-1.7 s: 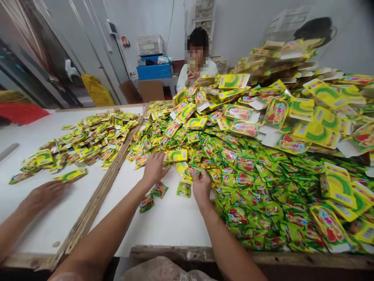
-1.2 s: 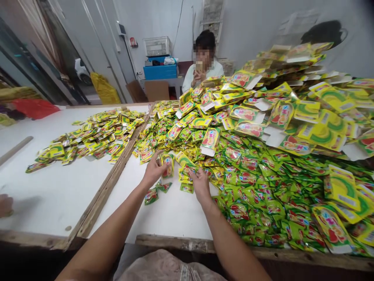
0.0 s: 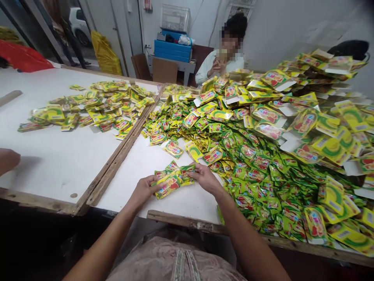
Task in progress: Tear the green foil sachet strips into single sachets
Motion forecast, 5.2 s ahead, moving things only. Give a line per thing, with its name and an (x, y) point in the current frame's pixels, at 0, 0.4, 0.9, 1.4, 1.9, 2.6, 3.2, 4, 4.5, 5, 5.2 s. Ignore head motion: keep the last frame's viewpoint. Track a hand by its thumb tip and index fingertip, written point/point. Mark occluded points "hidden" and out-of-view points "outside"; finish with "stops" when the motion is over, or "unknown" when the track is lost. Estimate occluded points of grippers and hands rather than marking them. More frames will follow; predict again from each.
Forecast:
yellow printed carton: (167, 186) (163, 181) (162, 184) (159, 188) (156, 191) (100, 148) (80, 151) stops
yellow printed carton: (213, 155) (213, 155) (213, 155) (213, 155) (213, 155) (210, 162) (207, 169) (180, 183) (169, 187) (167, 191) (169, 193)
green foil sachet: (187, 171) (186, 167) (179, 174) (174, 177) hidden hidden hidden hidden hidden hidden hidden
left hand: (166, 185)/(162, 184) (164, 183)/(161, 180) (165, 186)/(163, 181) (167, 185)/(168, 178) (166, 185)/(167, 180) (115, 151)/(103, 146) (174, 178)/(173, 179) (183, 184)/(180, 178) (173, 180)/(170, 179) (170, 183)/(170, 180) (173, 185)/(172, 182)
right hand: (186, 173)/(184, 172) (183, 168)/(185, 171) (177, 177)/(180, 178) (175, 176)/(175, 176) (172, 182)/(173, 172) (214, 158)/(205, 143) (203, 172)/(204, 170) (203, 169)/(199, 165) (210, 166)/(205, 161) (181, 185)/(184, 183) (179, 185)/(183, 183)

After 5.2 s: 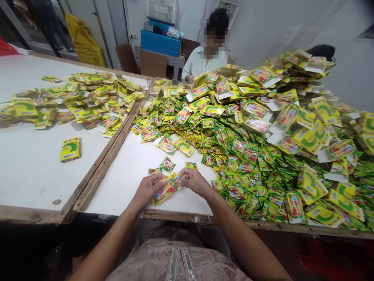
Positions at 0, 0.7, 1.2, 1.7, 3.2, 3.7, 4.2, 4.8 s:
yellow printed carton: (166, 190) (162, 190) (161, 188) (162, 187) (118, 163) (117, 153) (96, 140) (100, 143)
yellow printed carton: (185, 148) (185, 148) (185, 148) (185, 148) (184, 146) (177, 157) (171, 157) (164, 157)
green foil sachet: (191, 166) (189, 172) (173, 171) (170, 171) hidden hidden hidden hidden
left hand: (170, 182)/(168, 179) (165, 180)/(163, 179) (165, 177)/(167, 177) (166, 175)/(167, 172) (126, 160)/(119, 157) (142, 160)/(136, 156) (105, 150)/(101, 145) (134, 144)/(119, 134)
right hand: (176, 182)/(180, 179) (183, 170)/(187, 171) (171, 176)/(169, 176) (174, 173)/(170, 172) (175, 153)/(175, 148) (176, 162)/(177, 162) unknown

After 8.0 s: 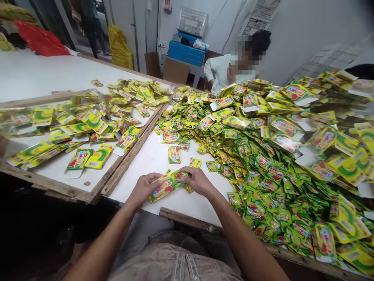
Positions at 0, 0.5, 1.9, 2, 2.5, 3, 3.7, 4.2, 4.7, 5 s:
yellow printed carton: (163, 187) (163, 187) (104, 153) stops
green foil sachet: (177, 176) (177, 176) (177, 176) (174, 176) (179, 173) (181, 175) (186, 169) (191, 162) (207, 166) (211, 171)
yellow foil sachet: (195, 163) (195, 163) (192, 164) (192, 165) (193, 172) (190, 178) (187, 175) (188, 169) (201, 170) (203, 174)
left hand: (165, 181)/(165, 179) (165, 179)/(166, 178) (156, 160)/(150, 156) (169, 172)/(162, 168) (177, 172)/(172, 170) (179, 175)/(177, 173) (180, 169)/(179, 166) (184, 166)/(179, 164) (194, 169)/(189, 169) (182, 148)/(170, 146)
right hand: (178, 178)/(175, 176) (176, 178)/(176, 169) (192, 165)/(189, 158) (191, 167)/(188, 162) (189, 171)/(192, 170) (185, 174)/(184, 174) (188, 169)/(189, 171) (183, 170)/(182, 165) (195, 171)/(193, 167) (198, 173)/(197, 173)

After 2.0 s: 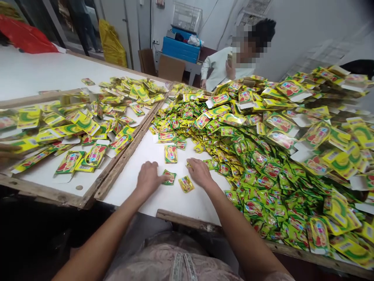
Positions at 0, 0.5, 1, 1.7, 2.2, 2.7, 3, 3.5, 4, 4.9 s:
yellow printed carton: (171, 154) (171, 154) (171, 154) (171, 154) (171, 154) (171, 154) (171, 151) (172, 163) (177, 177) (176, 183)
green foil sachet: (169, 178) (171, 174) (173, 177) (177, 173) (180, 168) (195, 169) (198, 173) (198, 173) (194, 166) hidden
yellow foil sachet: (189, 165) (190, 172) (187, 179) (184, 175) (185, 169) (198, 169) (201, 173) (201, 173) (199, 165) (187, 173)
left hand: (166, 173)/(159, 168) (174, 173)/(168, 170) (176, 175)/(174, 173) (176, 170)/(175, 167) (181, 166)/(176, 164) (191, 169)/(185, 169) (179, 148)/(167, 146) (177, 168)/(166, 158) (182, 176)/(181, 174) (184, 181)/(184, 174)
right hand: (189, 167)/(186, 162) (186, 171)/(189, 170) (182, 174)/(181, 175) (185, 169)/(186, 171) (180, 171)/(179, 165) (192, 171)/(190, 167) (195, 173)/(194, 172) (196, 172)/(195, 171) (194, 164)/(192, 164) (188, 171)/(187, 176)

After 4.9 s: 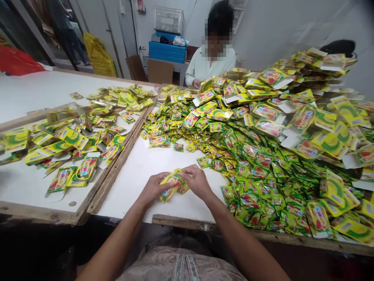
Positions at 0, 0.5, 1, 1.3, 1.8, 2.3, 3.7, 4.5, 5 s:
yellow printed carton: (157, 141) (157, 141) (157, 141) (157, 141) (157, 141) (157, 141) (157, 141) (157, 141) (167, 150)
yellow foil sachet: (183, 187) (183, 187) (183, 187) (183, 187) (175, 181) (172, 180) (171, 181) (178, 166) (187, 167)
green foil sachet: (204, 162) (204, 162) (204, 162) (204, 162) (204, 161) (180, 176) (177, 176) (186, 166) (193, 164)
left hand: (175, 184)/(176, 177) (173, 180)/(176, 177) (118, 142)/(102, 136) (173, 173)/(167, 167) (175, 179)/(172, 179) (172, 172)/(171, 174) (173, 175)/(176, 175) (176, 165)/(175, 162) (164, 157)/(167, 151)
right hand: (180, 173)/(179, 178) (170, 183)/(168, 182) (205, 157)/(202, 149) (211, 157)/(207, 153) (209, 160)/(203, 157) (185, 174)/(187, 171) (182, 173)/(185, 171) (180, 167)/(182, 169) (188, 165)/(188, 166)

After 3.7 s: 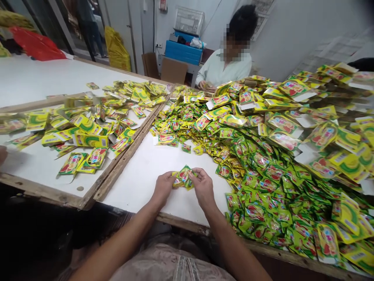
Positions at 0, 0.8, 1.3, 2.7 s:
yellow printed carton: (166, 139) (166, 139) (175, 149) (173, 185)
yellow foil sachet: (177, 180) (187, 167) (195, 168) (187, 175)
green foil sachet: (186, 176) (195, 167) (201, 167) (193, 171)
left hand: (179, 175)/(182, 175) (184, 165)/(182, 162) (171, 156)/(175, 150) (180, 181)/(176, 178)
right hand: (189, 174)/(192, 172) (188, 168)/(188, 170) (195, 167)/(194, 167) (186, 172)/(187, 172)

